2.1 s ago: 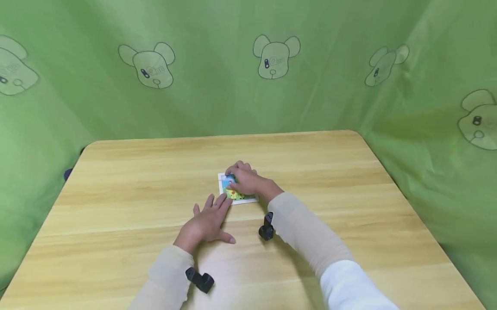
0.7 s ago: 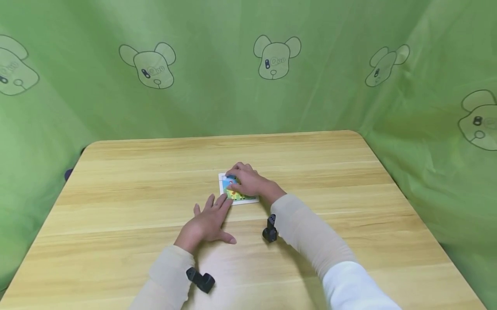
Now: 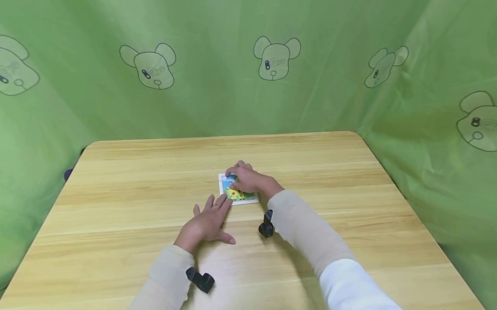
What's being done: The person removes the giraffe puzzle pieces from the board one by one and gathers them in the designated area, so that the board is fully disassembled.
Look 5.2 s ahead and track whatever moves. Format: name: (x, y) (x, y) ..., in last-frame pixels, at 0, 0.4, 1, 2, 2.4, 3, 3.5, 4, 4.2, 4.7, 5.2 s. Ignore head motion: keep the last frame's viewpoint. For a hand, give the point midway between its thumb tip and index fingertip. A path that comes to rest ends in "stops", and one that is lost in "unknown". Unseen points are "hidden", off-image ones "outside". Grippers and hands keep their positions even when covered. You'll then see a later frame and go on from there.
blue and white sky puzzle piece: (226, 179) (226, 179) (226, 179) (226, 179) (226, 179) (226, 179) (226, 179) (226, 179) (229, 178) (231, 178) (252, 174)
right hand: (240, 180) (240, 180) (240, 179) (239, 178) (240, 178) (241, 176) (241, 174) (239, 175) (238, 178) (241, 178) (262, 175)

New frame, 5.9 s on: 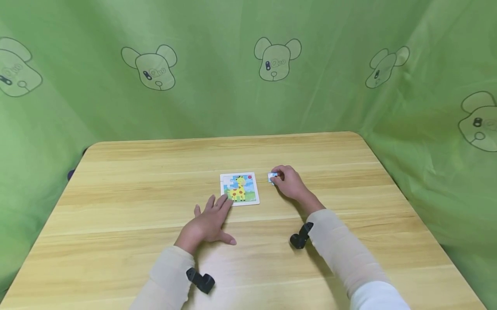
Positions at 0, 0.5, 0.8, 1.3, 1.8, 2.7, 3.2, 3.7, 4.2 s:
right hand: (284, 175) (283, 174) (276, 170) (252, 177) (245, 181) (243, 182) (245, 177) (246, 177) (252, 175)

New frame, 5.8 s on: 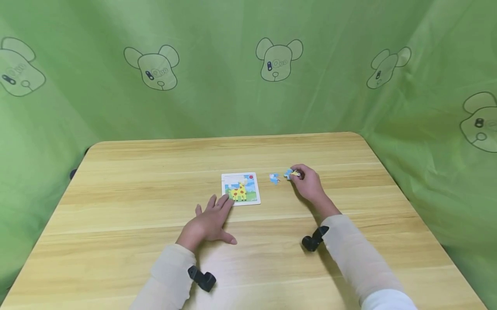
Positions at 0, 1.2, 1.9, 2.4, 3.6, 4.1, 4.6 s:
right hand: (301, 172) (298, 174) (295, 170) (266, 178) (257, 183) stops

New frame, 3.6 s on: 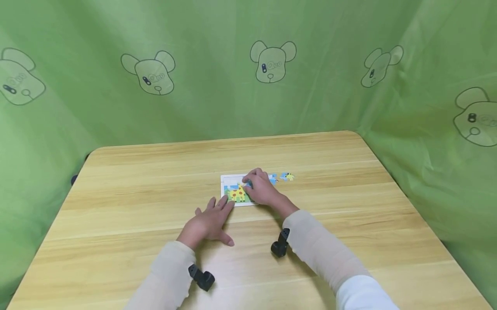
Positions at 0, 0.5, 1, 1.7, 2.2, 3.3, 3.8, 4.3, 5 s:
blue puzzle piece with red dot: (248, 181) (248, 181) (248, 181) (248, 181) (250, 179) (299, 169) (304, 175) stops
right hand: (255, 184) (255, 184) (256, 183) (256, 183) (260, 178) (308, 168) (314, 172) stops

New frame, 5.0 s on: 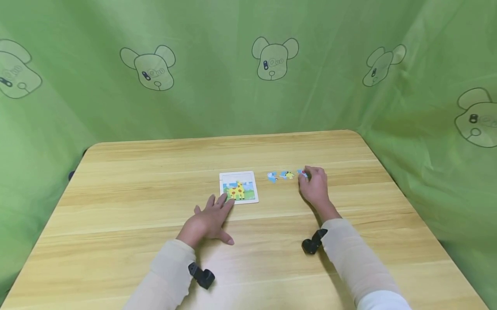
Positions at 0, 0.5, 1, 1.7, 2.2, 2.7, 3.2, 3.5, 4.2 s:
right hand: (314, 170) (308, 166) (283, 171) (249, 181) (243, 186) stops

